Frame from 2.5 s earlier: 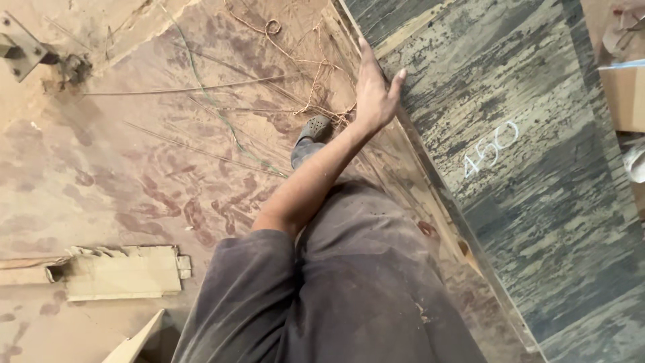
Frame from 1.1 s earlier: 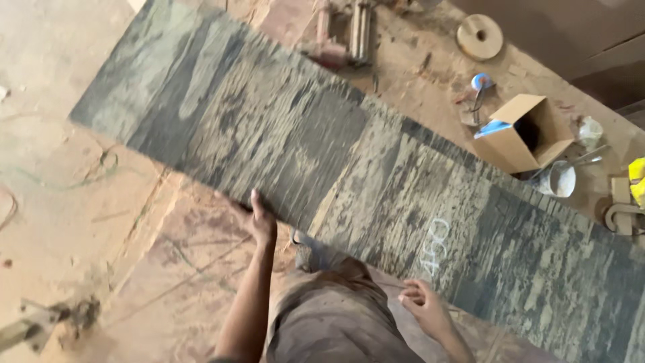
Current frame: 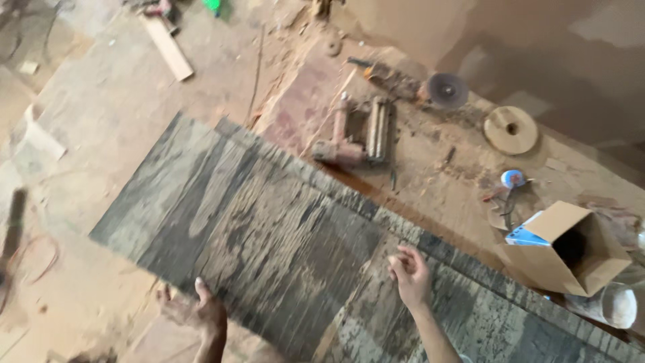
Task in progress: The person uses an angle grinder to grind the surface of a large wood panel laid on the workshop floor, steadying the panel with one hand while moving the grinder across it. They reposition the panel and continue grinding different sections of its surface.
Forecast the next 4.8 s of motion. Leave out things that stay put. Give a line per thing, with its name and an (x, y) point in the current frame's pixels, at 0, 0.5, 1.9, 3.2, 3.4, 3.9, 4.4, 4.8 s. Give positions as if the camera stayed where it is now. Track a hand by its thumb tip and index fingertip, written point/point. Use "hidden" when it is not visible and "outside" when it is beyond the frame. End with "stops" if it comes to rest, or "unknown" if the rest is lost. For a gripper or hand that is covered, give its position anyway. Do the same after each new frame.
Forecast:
corded angle grinder with sanding disc: (408, 85) (408, 85) (325, 60) outside outside outside outside (260, 358)
left hand: (198, 276)/(168, 283) (258, 189)/(246, 170) (274, 191)/(259, 165) outside outside outside outside/(288, 355) outside/(247, 334)
right hand: (392, 253)/(393, 245) (384, 80)/(394, 98) (318, 31)/(325, 47) outside outside outside outside (273, 355)/outside

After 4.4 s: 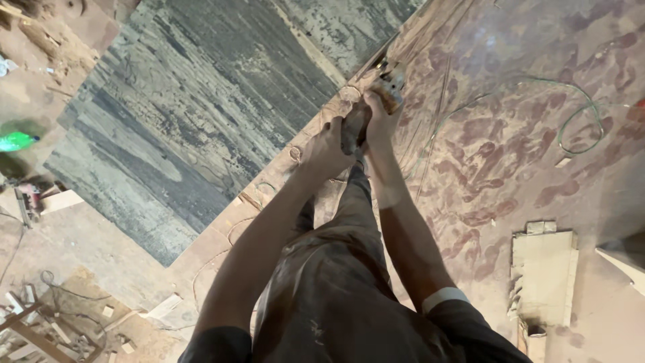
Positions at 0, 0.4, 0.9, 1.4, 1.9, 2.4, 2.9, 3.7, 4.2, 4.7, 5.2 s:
corded angle grinder with sanding disc: (365, 113) (330, 151) (296, 205) (356, 119) (286, 199) (308, 179) (305, 170) (285, 239) (345, 216) (425, 183) (459, 177)
left hand: (360, 154)/(339, 122) (323, 192)/(306, 158) (295, 243)/(277, 214) (344, 168)/(330, 130) (284, 239)/(264, 210) (302, 225)/(285, 192) (298, 217)/(282, 185) (251, 292)/(251, 258) (279, 211)/(277, 190) (337, 88)/(335, 80) outside
right hand: (368, 87)/(381, 80) (328, 134)/(352, 123) (288, 189)/(310, 175) (356, 106)/(379, 101) (278, 192)/(308, 176) (305, 173)/(312, 169) (300, 159)/(308, 154) (292, 217)/(299, 210) (370, 199)/(374, 194) (454, 167)/(452, 163) (490, 161)/(484, 155)

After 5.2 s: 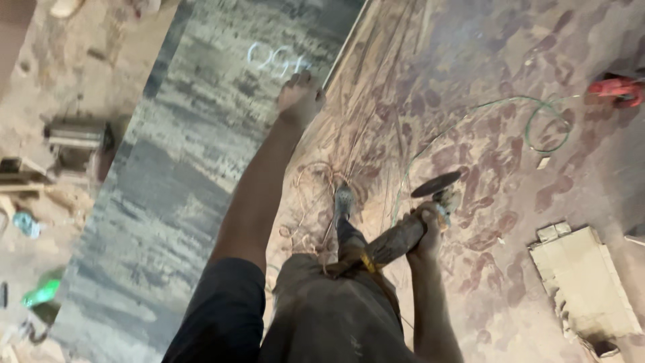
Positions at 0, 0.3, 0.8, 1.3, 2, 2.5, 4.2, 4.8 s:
long grey patterned wood panel marked 450: (222, 146) (222, 146) (222, 146) (222, 146) (222, 146) (222, 146) (222, 146) (254, 82)
corded angle grinder with sanding disc: (405, 234) (406, 238) (397, 200) (278, 193) (166, 241) (126, 147) (115, 65) (115, 65)
left hand: (325, 87)/(321, 83) (338, 63)/(325, 55) (277, 211)/(270, 196) (255, 328)/(254, 325) outside (26, 215)/(28, 204) (154, 159)/(123, 155) (273, 196)/(254, 195)
right hand: (426, 213)/(422, 208) (427, 218)/(424, 214) (416, 176)/(407, 172) (259, 178)/(253, 181) (122, 234)/(124, 232) (90, 114)/(88, 117) (296, 62)/(292, 40) outside

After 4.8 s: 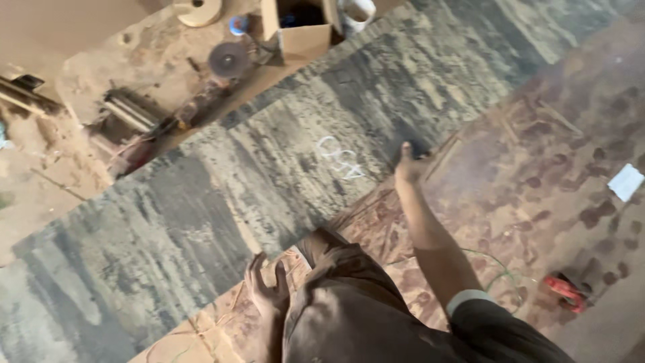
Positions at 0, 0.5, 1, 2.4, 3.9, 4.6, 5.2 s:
long grey patterned wood panel marked 450: (312, 166) (348, 131) (378, 145) (434, 151) (349, 142) (311, 150) (328, 145)
left hand: (278, 264)/(262, 255) (325, 113)/(300, 89) (349, 128)/(318, 99) (397, 146)/(372, 160) (379, 196)/(392, 187) (369, 176)/(378, 187) (349, 212)/(349, 227)
right hand: (408, 130)/(437, 138) (417, 137)/(409, 144) (425, 171)/(422, 180) (554, 130)/(507, 125) (308, 104)/(327, 86) (352, 71)/(353, 53) (361, 104)/(368, 88)

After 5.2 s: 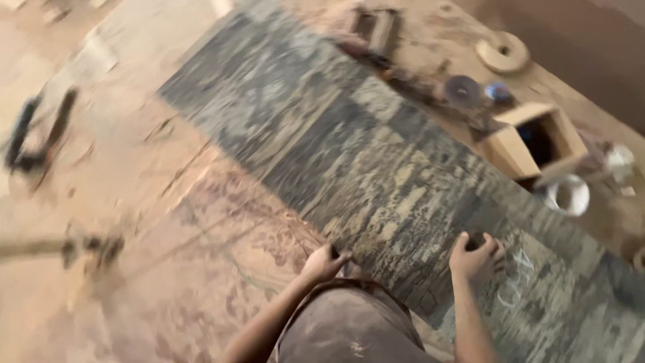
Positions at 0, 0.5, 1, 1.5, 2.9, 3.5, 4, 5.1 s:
long grey patterned wood panel marked 450: (408, 217) (576, 355) stops
corded angle grinder with sanding disc: (431, 89) (431, 89) (435, 100) (372, 17) (240, 201) outside outside outside
left hand: (352, 254)/(336, 258) (292, 107)/(287, 106) (293, 92)/(284, 97) (305, 104)/(298, 101) (200, 238)/(213, 222) outside outside outside
right hand: (463, 237)/(484, 240) (424, 122)/(442, 105) (401, 110)/(413, 84) (342, 26)/outside (244, 232)/(281, 222) outside outside outside

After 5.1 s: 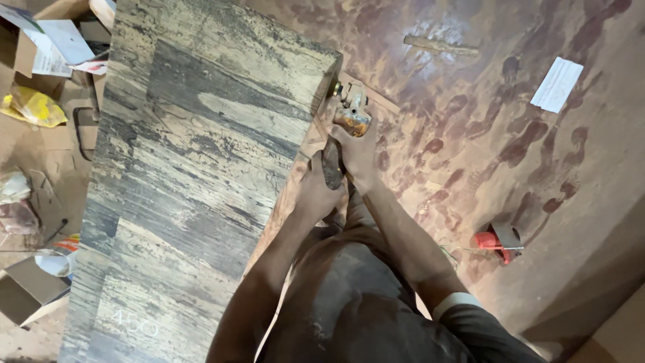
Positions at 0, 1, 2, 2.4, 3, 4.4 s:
corded angle grinder with sanding disc: (340, 139) (335, 149) (328, 175) (322, 209) (329, 171) (312, 211)
left hand: (343, 184)/(322, 150) (343, 192)/(317, 159) (238, 177)/(226, 162) (233, 183)/(228, 166) stops
right hand: (334, 127)/(359, 103) (328, 140)/(354, 120) (327, 156)/(346, 140) (316, 194)/(330, 176) (326, 149)/(341, 134) (305, 203)/(339, 176)

